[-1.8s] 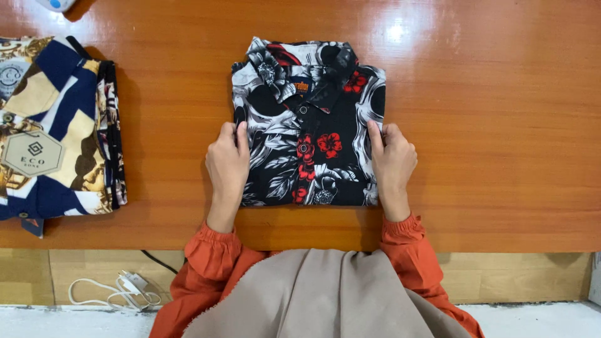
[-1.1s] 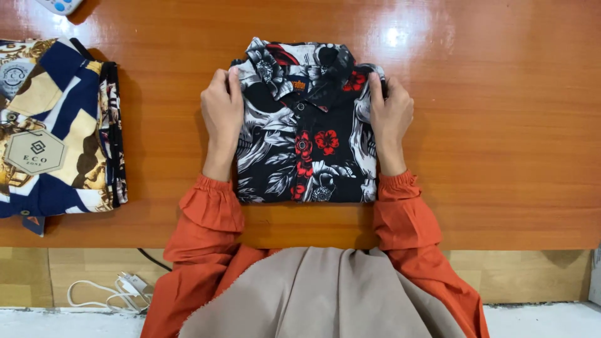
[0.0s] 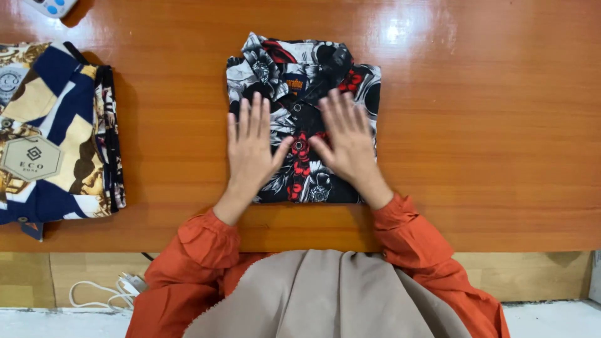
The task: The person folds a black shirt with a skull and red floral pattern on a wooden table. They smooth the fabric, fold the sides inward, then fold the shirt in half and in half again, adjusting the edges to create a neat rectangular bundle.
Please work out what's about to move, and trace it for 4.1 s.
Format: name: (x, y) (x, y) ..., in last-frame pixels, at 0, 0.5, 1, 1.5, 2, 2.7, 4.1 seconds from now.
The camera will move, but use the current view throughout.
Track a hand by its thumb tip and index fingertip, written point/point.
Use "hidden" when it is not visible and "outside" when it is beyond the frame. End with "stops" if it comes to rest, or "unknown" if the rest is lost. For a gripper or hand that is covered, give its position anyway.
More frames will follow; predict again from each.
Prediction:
left hand: (292, 138)/(266, 100) (303, 150)/(285, 113) (259, 107)/(255, 71) (252, 97)/(234, 56) (264, 64)/(258, 29) (264, 34)/(260, 38) (268, 76)/(263, 41)
right hand: (310, 138)/(322, 99) (300, 159)/(306, 121) (276, 108)/(262, 79) (276, 103)/(266, 85) (270, 109)/(269, 74) (291, 37)/(296, 33) (324, 62)/(329, 41)

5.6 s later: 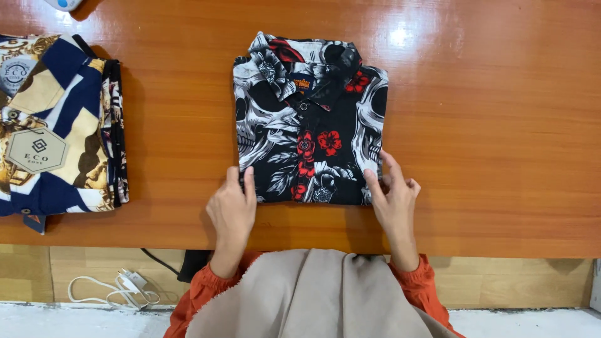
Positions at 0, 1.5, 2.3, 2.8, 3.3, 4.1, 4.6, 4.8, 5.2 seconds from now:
left hand: (248, 170)/(242, 181) (328, 189)/(323, 156) (326, 188)/(323, 156) (249, 164)/(239, 141) (379, 162)/(386, 164) (389, 160)/(391, 159) (381, 164)/(389, 156) stops
right hand: (366, 172)/(378, 153) (341, 147)/(337, 123) (376, 73)/(383, 89) (397, 163)/(393, 165) (399, 171)/(391, 168) (393, 176)/(388, 166) (372, 178)/(377, 174) (383, 172)/(382, 170) (395, 171)/(401, 163)

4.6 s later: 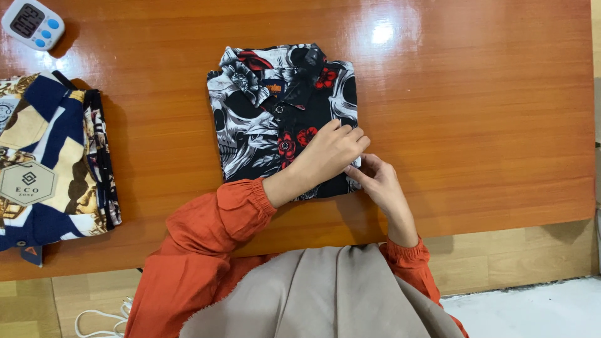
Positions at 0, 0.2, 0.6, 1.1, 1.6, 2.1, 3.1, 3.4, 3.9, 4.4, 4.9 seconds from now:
left hand: (353, 153)/(358, 144) (356, 152)/(358, 144) (351, 148)/(354, 145) (345, 184)/(342, 151) (190, 92)/(193, 84) (205, 71)/(204, 78) (226, 111)/(190, 85) (246, 181)/(221, 155) (241, 194)/(210, 173) (231, 198)/(203, 179) (218, 201)/(209, 192)
right hand: (346, 168)/(351, 163) (355, 160)/(354, 158) (366, 158)/(371, 150) (326, 134)/(322, 102) (337, 74)/(345, 63) (331, 67)/(343, 77) (328, 86)/(333, 81) (236, 160)/(224, 135) (196, 130)/(194, 101) (192, 125)/(186, 114) (197, 92)/(203, 99)

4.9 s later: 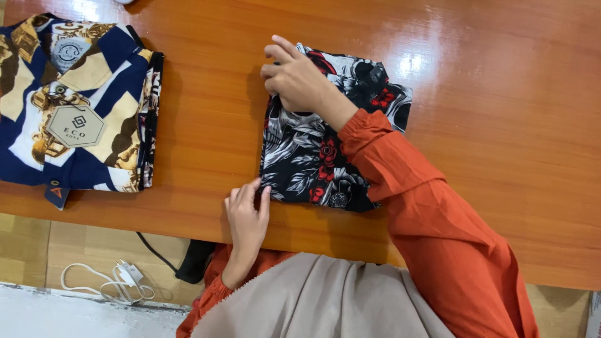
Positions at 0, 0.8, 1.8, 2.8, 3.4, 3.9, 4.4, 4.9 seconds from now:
left hand: (269, 191)/(262, 181) (262, 197)/(256, 188) (308, 101)/(292, 84) (261, 89)/(280, 80) (270, 102)/(259, 79) (251, 84)/(244, 90) (308, 118)/(290, 83) (325, 147)/(313, 112)
right hand: (274, 83)/(275, 92) (286, 69)/(279, 71) (376, 106)/(390, 111) (313, 182)/(311, 157) (323, 116)/(332, 88) (272, 189)/(272, 146) (303, 107)/(300, 77) (301, 126)/(300, 96)

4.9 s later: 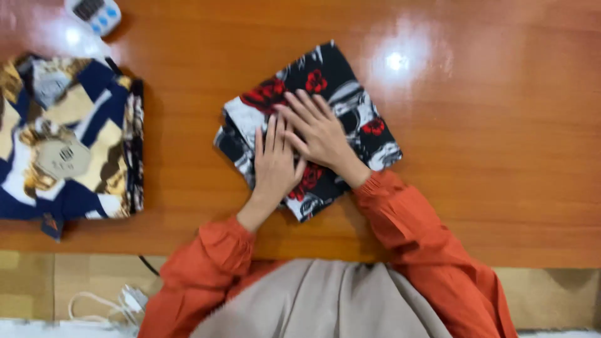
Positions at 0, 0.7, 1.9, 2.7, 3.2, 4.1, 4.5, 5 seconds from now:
black shirt with skull and red flower print: (308, 131) (308, 131) (308, 131) (437, 78) (356, 132) stops
left hand: (308, 153)/(292, 120) (336, 195)/(319, 156) (287, 100)/(278, 84) (395, 6)/outside (296, 148)/(306, 137) (339, 165)/(325, 130) (345, 172)/(329, 132) (338, 183)/(324, 135)
right hand: (282, 135)/(277, 105) (374, 135)/(390, 105) (380, 122)/(389, 109) (505, 152)/(536, 115) (366, 193)/(367, 177) (305, 103)/(304, 73) (303, 160)/(290, 132) (336, 209)/(328, 172)

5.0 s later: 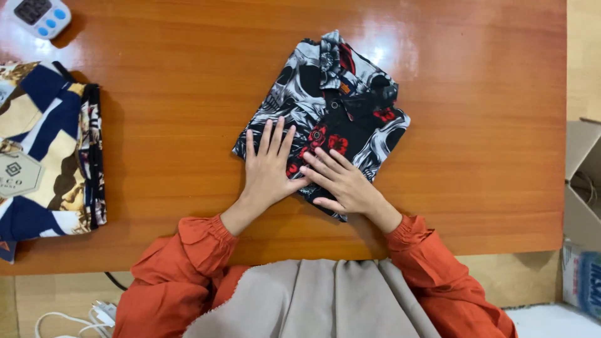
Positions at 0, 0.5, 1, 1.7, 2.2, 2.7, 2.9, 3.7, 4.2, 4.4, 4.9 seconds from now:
black shirt with skull and red flower print: (323, 128) (323, 128) (330, 118) (333, 118) (334, 119) (331, 123) stops
left hand: (311, 177)/(294, 128) (320, 172)/(297, 130) (360, 200)/(352, 192) (369, 199)/(363, 201) (367, 198)/(360, 200) (367, 200)/(368, 163) (362, 224)/(370, 188) (350, 225)/(360, 193) (342, 222)/(354, 194) (343, 220)/(354, 193) (322, 199)/(319, 165)
right hand: (310, 204)/(300, 167) (415, 131)/(410, 116) (378, 188)/(375, 191) (389, 171)/(378, 186) (432, 114)/(425, 119) (364, 179)/(365, 150) (390, 135)/(397, 108) (388, 143)/(394, 114) (364, 139)/(367, 114) (336, 163)/(336, 128) (316, 175)/(299, 143)

